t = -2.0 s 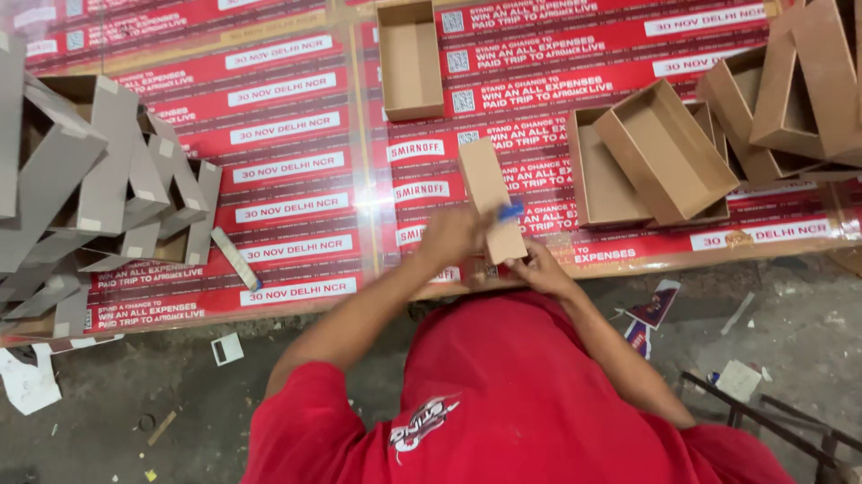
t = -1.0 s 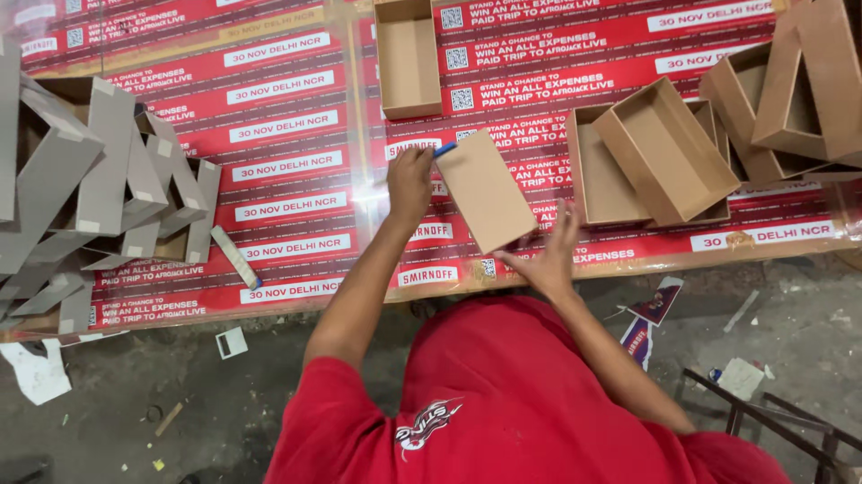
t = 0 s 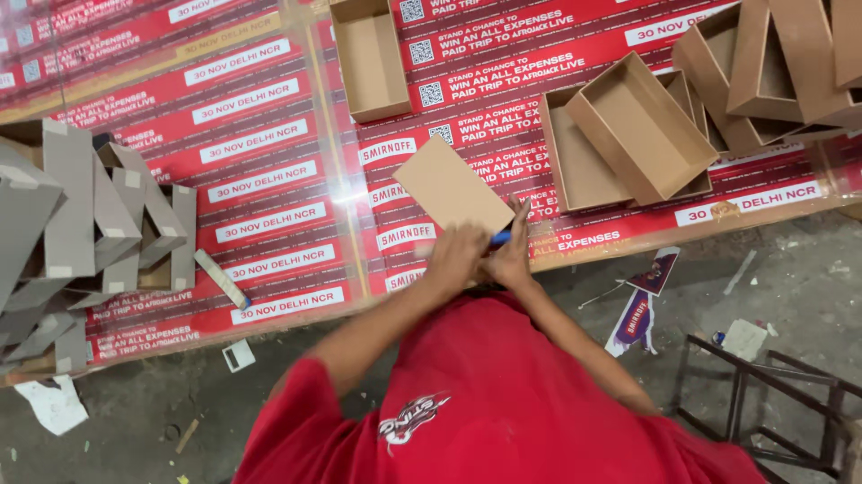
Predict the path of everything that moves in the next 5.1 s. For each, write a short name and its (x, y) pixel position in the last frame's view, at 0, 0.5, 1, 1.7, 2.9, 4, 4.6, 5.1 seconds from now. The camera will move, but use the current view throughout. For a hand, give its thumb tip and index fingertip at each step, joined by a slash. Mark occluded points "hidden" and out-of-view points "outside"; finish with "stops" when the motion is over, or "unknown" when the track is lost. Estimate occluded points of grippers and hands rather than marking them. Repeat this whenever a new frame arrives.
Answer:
blue-tipped flat scraper tool: (465, 245) (408, 224) (405, 218) (405, 218) (432, 229) (430, 210) (406, 219) (382, 192)
brown cardboard box tray: (453, 190) (517, 184) (526, 155) (655, 152) (594, 169) stops
brown cardboard box tray: (370, 58) (370, 58) (370, 58) (370, 58) (370, 58) (440, 196) (437, 211) (455, 220)
brown cardboard box tray: (642, 128) (642, 128) (640, 125) (704, 124) (666, 126) stops
left hand: (478, 254)/(483, 238) (448, 209)/(436, 188) (500, 195)/(493, 164) (617, 200)/(600, 181) (418, 234)/(412, 230) (415, 230)/(414, 222) (391, 240)/(402, 218) (364, 210)/(382, 196)
right hand: (466, 257)/(533, 202) (568, 228)/(551, 232) (649, 180)/(651, 174) (678, 168)/(681, 163) (391, 147)/(382, 111) (464, 253)/(456, 241) (459, 262)/(454, 246) (452, 267)/(447, 236)

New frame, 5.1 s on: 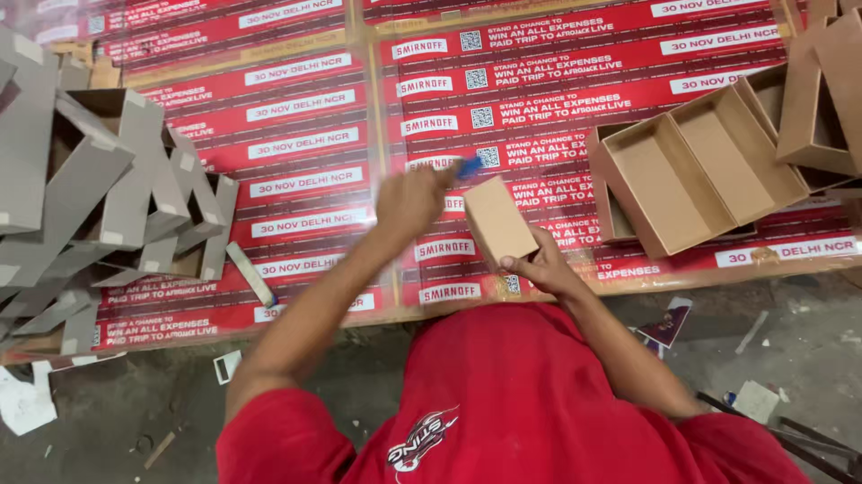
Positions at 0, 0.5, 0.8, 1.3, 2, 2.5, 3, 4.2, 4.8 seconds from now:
blue-tipped flat scraper tool: (438, 181) (418, 160) (484, 246) (490, 215) (493, 238) (456, 160) (484, 149) (462, 184) (473, 202)
brown cardboard box tray: (498, 223) (479, 188) (488, 195) (487, 193) (487, 217) (501, 204) (512, 200) (615, 211) (787, 147)
left hand: (437, 183)/(452, 175) (423, 166)/(430, 160) (484, 250)/(505, 230) (487, 219)/(495, 206) (487, 244)/(504, 225) (455, 179)/(464, 163) (487, 159)/(498, 139) (463, 190)/(467, 173) (474, 201)/(471, 190)
right hand: (504, 256)/(501, 228) (499, 249)/(491, 227) (498, 258)/(495, 245) (495, 253)/(493, 232) (503, 259)/(501, 241) (513, 258)/(511, 238) (516, 249)/(512, 236) (634, 253)/(631, 245) (702, 112)/(723, 101)

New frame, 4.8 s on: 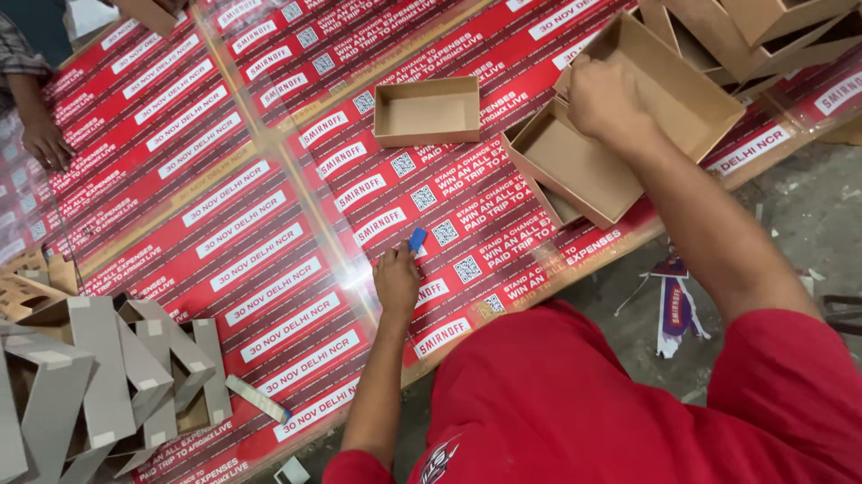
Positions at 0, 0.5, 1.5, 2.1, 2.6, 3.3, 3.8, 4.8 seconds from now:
blue-tipped flat scraper tool: (407, 258) (411, 256) (347, 249) (437, 353) (386, 327) (355, 272) (370, 330) (346, 227)
brown cardboard box tray: (427, 112) (428, 109) (418, 257) (418, 250) (412, 244) (426, 250) (436, 271) (446, 249)
left hand: (410, 254)/(404, 244) (427, 257)/(409, 245) (350, 250)/(353, 222) (440, 356)/(441, 335) (396, 325)/(389, 298) (371, 265)/(368, 253) (380, 325)/(378, 308) (363, 220)/(362, 212)
right hand: (566, 95)/(580, 78) (473, 118)/(477, 91) (454, 312)/(431, 279) (450, 288)/(422, 257) (431, 302)/(416, 281) (431, 293)/(416, 268) (454, 295)/(435, 277) (480, 306)/(476, 294)

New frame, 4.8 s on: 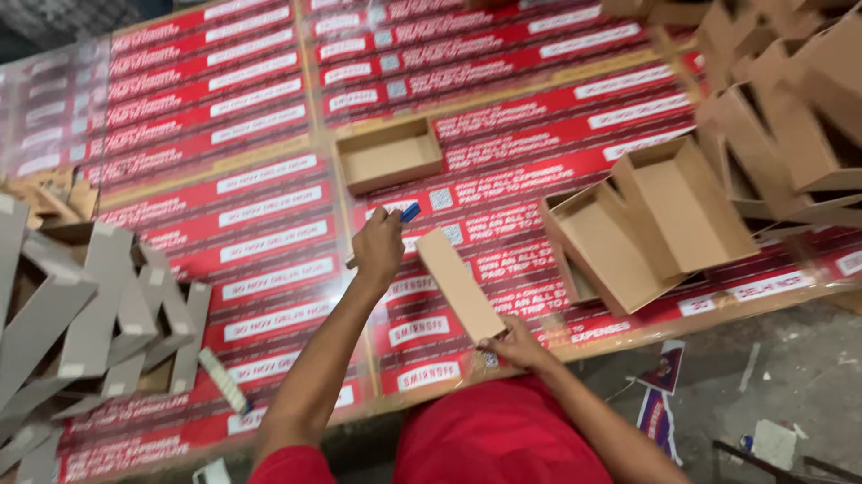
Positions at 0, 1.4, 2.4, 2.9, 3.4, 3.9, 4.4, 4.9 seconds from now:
blue-tipped flat scraper tool: (384, 235) (422, 354) (407, 402) (398, 361) (332, 268) (385, 375) (395, 353) (370, 312)
brown cardboard box tray: (459, 286) (444, 316) (427, 318) (406, 313) (418, 310) (419, 308) (409, 317) (425, 301)
left hand: (402, 233)/(402, 225) (433, 357)/(442, 336) (427, 398)/(441, 393) (407, 356)/(414, 335) (358, 248)/(362, 241) (396, 365)/(395, 367) (396, 352)/(407, 330) (422, 321)/(410, 304)
right hand: (484, 345)/(481, 334) (452, 375)/(446, 365) (448, 351)/(436, 333) (445, 367)/(435, 354) (450, 357)/(444, 343) (436, 330)/(425, 309) (432, 348)/(421, 331) (442, 341)/(437, 327)

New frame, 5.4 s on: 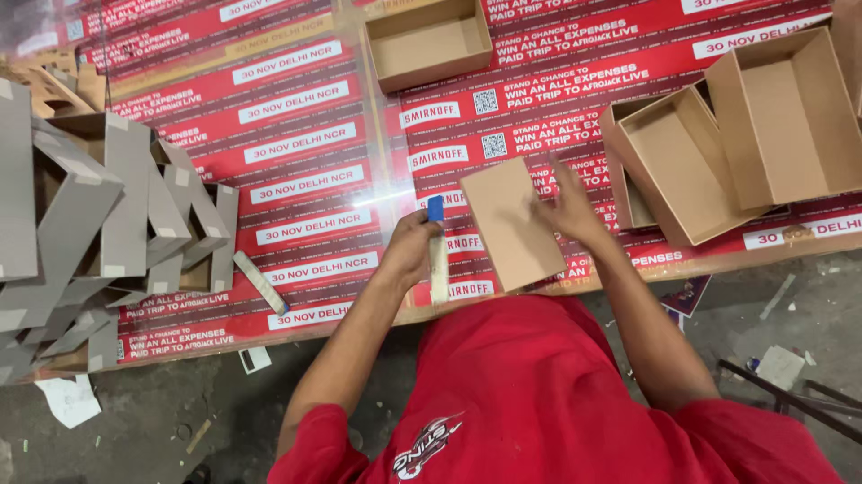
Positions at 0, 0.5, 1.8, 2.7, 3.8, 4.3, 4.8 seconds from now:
blue-tipped flat scraper tool: (436, 249) (460, 262) (524, 252) (505, 230) (507, 257) (463, 253) (395, 275)
brown cardboard box tray: (512, 223) (507, 219) (498, 200) (493, 206) (720, 146) (659, 253) (659, 253)
brown cardboard box tray: (428, 43) (428, 43) (428, 43) (428, 43) (428, 43) (428, 43) (429, 83)
left hand: (442, 220)/(449, 210) (486, 251)/(484, 250) (539, 251)/(544, 244) (513, 268)/(532, 257) (512, 236)/(519, 236) (457, 238)/(462, 230) (385, 262)/(389, 249)
right hand: (527, 202)/(549, 149) (516, 292)/(522, 213) (526, 277)/(531, 265) (537, 267)/(520, 220) (668, 181)/(680, 142) (511, 140)/(514, 105) (472, 125)/(470, 117)

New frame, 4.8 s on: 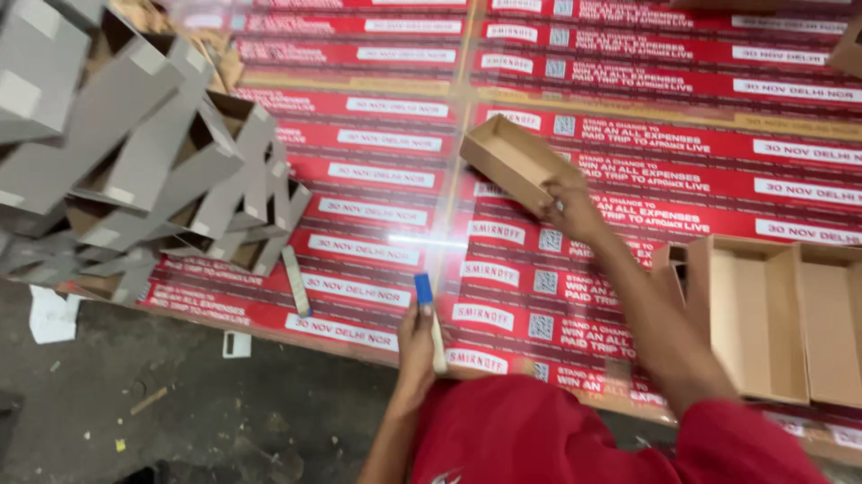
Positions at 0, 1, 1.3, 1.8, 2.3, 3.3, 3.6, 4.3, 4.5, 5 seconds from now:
blue-tipped flat scraper tool: (431, 323) (478, 249) (493, 357) (449, 213) (494, 336) (473, 325) (488, 334) (491, 371) (463, 312) (485, 330)
brown cardboard box tray: (523, 165) (506, 296) (505, 283) (506, 286) (510, 305) (504, 282) (509, 299) (520, 291) (519, 314) (506, 302)
left hand: (427, 307)/(433, 296) (476, 257)/(495, 228) (501, 365)/(527, 350) (465, 213)/(473, 198) (497, 339)/(515, 326) (490, 327)/(499, 315) (486, 338)/(509, 322) (492, 387)/(489, 371) (474, 312)/(481, 304) (492, 337)/(510, 314)
right hand: (547, 213)/(547, 206) (526, 341)/(522, 329) (522, 350)/(520, 336) (518, 337)/(513, 319) (519, 333)/(517, 316) (519, 345)/(517, 327) (507, 361)/(506, 344) (517, 354)/(525, 321) (522, 341)/(520, 306) (513, 336)/(509, 317)

